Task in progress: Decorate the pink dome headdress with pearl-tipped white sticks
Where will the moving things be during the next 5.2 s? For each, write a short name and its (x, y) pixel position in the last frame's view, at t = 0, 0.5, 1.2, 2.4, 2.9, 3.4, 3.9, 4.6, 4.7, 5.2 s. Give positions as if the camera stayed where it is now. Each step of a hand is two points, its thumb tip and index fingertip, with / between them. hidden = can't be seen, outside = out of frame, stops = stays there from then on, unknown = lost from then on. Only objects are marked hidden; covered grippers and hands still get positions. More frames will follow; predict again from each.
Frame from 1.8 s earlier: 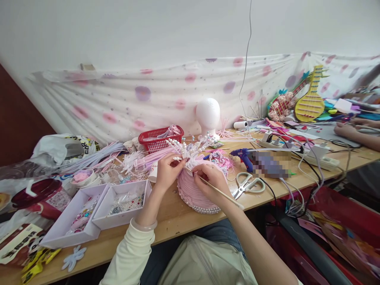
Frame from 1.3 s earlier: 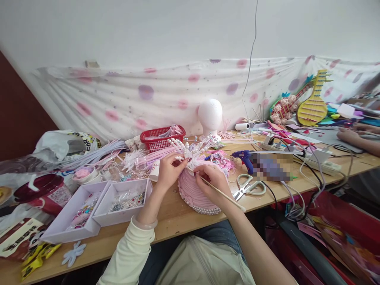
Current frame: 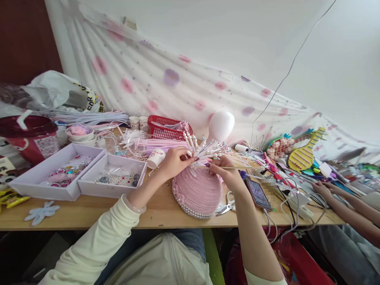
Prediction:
long wooden stick: (233, 168) (233, 166) (231, 165) (242, 171) (273, 216) (254, 207) (241, 197) (295, 250) (258, 244) (173, 188)
right hand: (208, 164)/(215, 164) (208, 163)/(215, 164) (208, 167)/(208, 165) (218, 164)/(221, 173) (262, 209)/(255, 209) (247, 200)/(243, 199) (235, 197)/(232, 191) (315, 254)/(287, 263) (258, 249)/(244, 261) (162, 207)/(163, 205)

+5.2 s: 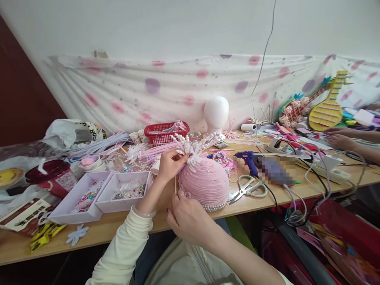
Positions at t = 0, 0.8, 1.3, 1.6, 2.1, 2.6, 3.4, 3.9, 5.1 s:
pink dome headdress: (204, 183) (201, 184) (195, 185) stops
bunch of pearl-tipped white sticks: (182, 144) (182, 144) (183, 141) (182, 141) (178, 142) (173, 148) stops
long wooden stick: (176, 188) (167, 202) stops
left hand: (189, 154)/(183, 161) (190, 154)/(184, 161) (186, 153)/(183, 158) (184, 152)/(182, 157) (183, 154)/(181, 155) (179, 158)/(178, 155) (178, 160)/(179, 156) stops
right hand: (170, 208)/(172, 207) (217, 179)/(222, 175) (197, 193)/(213, 173) (194, 195)/(210, 175) stops

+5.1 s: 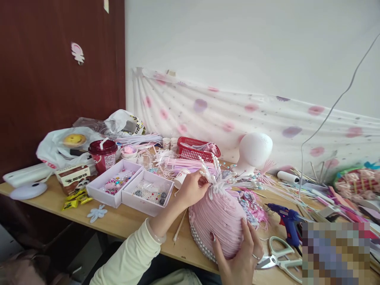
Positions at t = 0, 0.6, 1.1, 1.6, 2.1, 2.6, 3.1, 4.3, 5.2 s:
left hand: (207, 184)/(209, 182) (206, 184)/(207, 181) (206, 184)/(208, 179) (206, 184)/(206, 182) (206, 184)/(205, 184) (207, 184)/(203, 185) stops

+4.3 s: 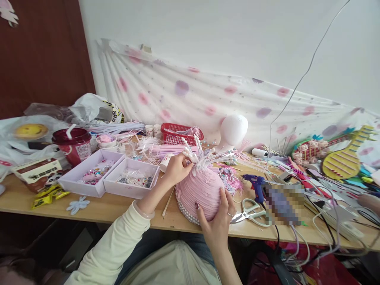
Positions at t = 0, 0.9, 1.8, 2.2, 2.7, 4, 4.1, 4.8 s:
pink dome headdress: (199, 195) (200, 195) (199, 194) (199, 194) (200, 194) (212, 191) stops
bunch of pearl-tipped white sticks: (189, 150) (189, 152) (188, 153) (182, 159) (187, 152) (196, 157) (194, 163) (192, 162)
left hand: (191, 164)/(187, 165) (191, 164)/(187, 167) (190, 163)/(190, 162) (187, 167)/(189, 159) (190, 157)/(187, 160) (199, 165)/(195, 170) (196, 170)/(197, 169) (194, 168)/(195, 168)
right hand: (200, 204)/(221, 188) (200, 204)/(221, 188) (199, 203)/(220, 188) (200, 204)/(221, 188) (199, 204)/(221, 188) (260, 194)/(265, 196) (261, 194)/(267, 195) (262, 189)/(268, 189)

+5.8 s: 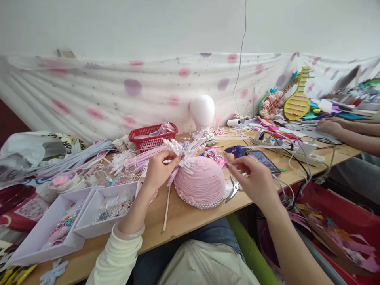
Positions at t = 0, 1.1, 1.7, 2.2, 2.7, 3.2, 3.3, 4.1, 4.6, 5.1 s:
blue hot glue gun: (236, 151) (236, 151) (236, 151) (236, 151) (236, 151) (248, 167) (235, 177) (200, 168) stops
right hand: (229, 163)/(230, 165) (186, 163)/(185, 163) (186, 163)/(186, 166) (222, 163)/(221, 165) (233, 152)/(238, 159) (234, 173)/(243, 172) (222, 181)/(233, 181) (192, 174)/(207, 174) (190, 174)/(208, 171) (190, 173)/(206, 170)

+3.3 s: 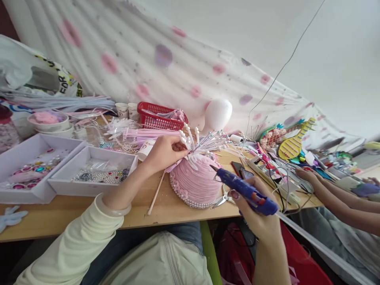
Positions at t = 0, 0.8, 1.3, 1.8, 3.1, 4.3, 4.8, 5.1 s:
blue hot glue gun: (245, 190) (210, 167) (208, 166) (211, 165) (209, 166) (260, 174) (232, 162) (234, 165)
left hand: (187, 152)/(186, 152) (187, 150)/(189, 150) (187, 150)/(190, 150) (189, 150)/(190, 150) (188, 147)/(189, 148) (191, 148)/(189, 147) stops
right hand: (231, 189)/(239, 192) (201, 171)/(216, 176) (198, 169)/(217, 174) (200, 169)/(216, 172) (199, 170)/(216, 173) (251, 168)/(246, 177) (231, 162)/(229, 171) (235, 172)/(236, 175)

